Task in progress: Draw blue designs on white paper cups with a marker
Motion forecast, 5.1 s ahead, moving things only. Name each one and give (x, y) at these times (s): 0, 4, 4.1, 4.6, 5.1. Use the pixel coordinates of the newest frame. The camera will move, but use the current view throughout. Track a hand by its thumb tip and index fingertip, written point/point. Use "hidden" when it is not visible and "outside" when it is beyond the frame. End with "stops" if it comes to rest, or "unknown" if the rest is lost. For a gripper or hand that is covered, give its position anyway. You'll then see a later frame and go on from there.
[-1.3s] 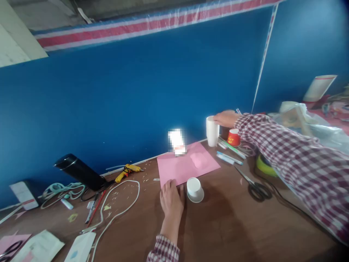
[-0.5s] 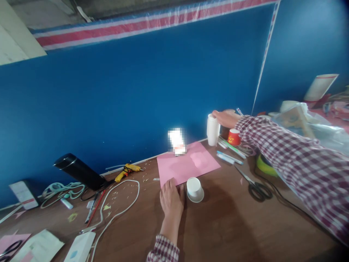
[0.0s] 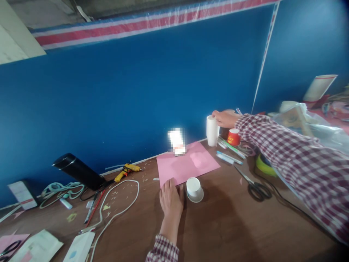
short stack of white paper cups: (213, 122) (222, 112) (223, 136) (213, 177) (213, 172)
left hand: (179, 185)/(174, 179) (179, 183)/(172, 177) (178, 182)/(173, 176) (177, 183)/(175, 176) (197, 196)/(184, 176)
right hand: (217, 121)/(213, 117) (232, 115)/(231, 110) (228, 135)/(227, 136) (219, 170)/(217, 168) (214, 182)/(213, 167)

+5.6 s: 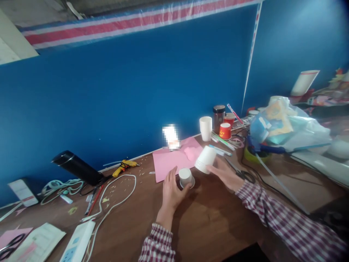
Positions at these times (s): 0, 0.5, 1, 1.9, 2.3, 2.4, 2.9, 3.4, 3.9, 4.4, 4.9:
white paper cup with blue marking: (186, 178) (186, 177) (186, 177) (186, 177) (186, 177) (186, 177) (186, 177) (186, 177) (187, 179) (184, 176) (170, 172)
short stack of white paper cups: (206, 159) (210, 167) (212, 166) (216, 177) (217, 178) (217, 178) (216, 177) (218, 175) (211, 170) (204, 172) (190, 172)
plain white paper cup: hidden hidden (223, 161) (216, 111) (207, 112) (206, 115) (205, 122) hidden hidden hidden hidden
left hand: (188, 182)/(177, 168) (210, 176)/(212, 175) (210, 176)/(212, 173) (212, 179)/(214, 175) (212, 178)/(215, 178) (212, 178)/(215, 178) (211, 177)/(215, 175) (210, 183)/(213, 184) (193, 187)/(182, 177) (191, 183)/(181, 173) (171, 174)/(169, 169)
right hand: (206, 165)/(205, 158) (215, 177)/(208, 167) (215, 176)/(211, 166) (219, 112)/(214, 106) (209, 111)/(205, 112) (207, 114)/(204, 116) (204, 119)/(200, 117) (220, 164)/(211, 155) (208, 166)/(209, 160) (202, 179)/(203, 162) (190, 179)/(189, 164)

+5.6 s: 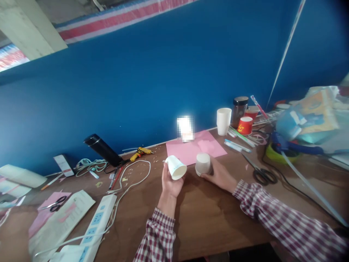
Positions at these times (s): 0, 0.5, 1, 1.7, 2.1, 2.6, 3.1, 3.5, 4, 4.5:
white paper cup with blue marking: (176, 167) (168, 163) (173, 156) (163, 152) (180, 156) (177, 156) (165, 160) (165, 157) (159, 159) (159, 159)
short stack of white paper cups: (203, 164) (202, 165) (201, 165) (202, 164) (205, 161) (205, 160) (206, 160) (204, 164) (210, 161) (203, 166)
left hand: (167, 162)/(175, 159) (168, 158)/(166, 156) (175, 156)/(168, 149) (170, 152)/(155, 144) (190, 161)/(183, 152) (184, 158)/(171, 149) (159, 152)/(160, 158) (169, 157)/(159, 149) (158, 158)/(145, 156) (206, 171)/(196, 158)
right hand: (202, 174)/(202, 155) (202, 174)/(202, 154) (202, 177)/(201, 155) (203, 173)/(202, 153) (205, 171)/(205, 153) (205, 171)/(205, 152) (207, 170)/(207, 150) (206, 175)/(203, 154) (210, 171)/(209, 151) (205, 176)/(200, 157)

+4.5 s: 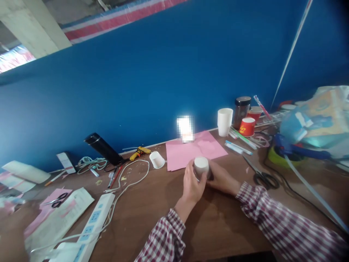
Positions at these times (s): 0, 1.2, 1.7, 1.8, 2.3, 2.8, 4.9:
short stack of white paper cups: (201, 168) (203, 167) (192, 163) (193, 163) (194, 164) (194, 164) (200, 165)
white and blue marker: (243, 150) (243, 150) (243, 150) (243, 150) (245, 139) (239, 139) (239, 139)
black-handled scissors: (261, 176) (261, 176) hidden hidden hidden hidden (278, 169)
bunch of green and white sticks: (244, 139) (244, 139) (244, 139) (244, 139) (249, 131) stops
left hand: (204, 173)/(194, 160) (203, 176)/(204, 172) (194, 170)/(193, 174) (195, 170)/(194, 174) (195, 171)/(194, 175) (195, 171)/(194, 175) (197, 171)/(196, 177)
right hand: (203, 178)/(199, 159) (208, 163)/(204, 160) (244, 156)/(240, 155) (247, 154)/(243, 151) (244, 146)/(237, 142) (227, 152)/(221, 151) (289, 151)/(284, 149)

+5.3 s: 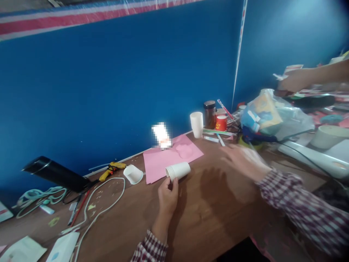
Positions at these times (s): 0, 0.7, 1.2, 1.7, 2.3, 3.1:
short stack of white paper cups: (178, 171) (177, 170) (180, 164) (181, 164) (190, 154) (206, 144)
left hand: (177, 178)/(177, 184) (172, 177)/(174, 183) (168, 175)/(170, 173) (174, 177)/(174, 173) (174, 177)/(173, 174) (169, 176)/(167, 171)
right hand: (223, 157)/(221, 150) (180, 179)/(176, 159) (182, 164)/(182, 154) (182, 165)/(182, 155) (187, 155)/(187, 156) (205, 141)/(214, 131)

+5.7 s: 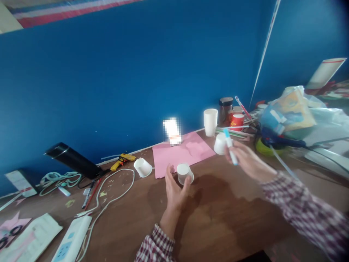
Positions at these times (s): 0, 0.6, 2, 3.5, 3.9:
plain white paper cup: (185, 174) (195, 171) (195, 171) (181, 172) (181, 173)
white marker with blue cap: (230, 147) (185, 184) (197, 186) (206, 179) (217, 167)
left hand: (187, 178)/(171, 164) (180, 180)/(187, 175) (187, 183)/(193, 170) (177, 171)/(184, 166) (174, 170)/(184, 167)
right hand: (221, 151)/(218, 157) (189, 190)/(182, 188) (194, 187)/(192, 179) (196, 188)/(197, 164) (207, 169)/(202, 170)

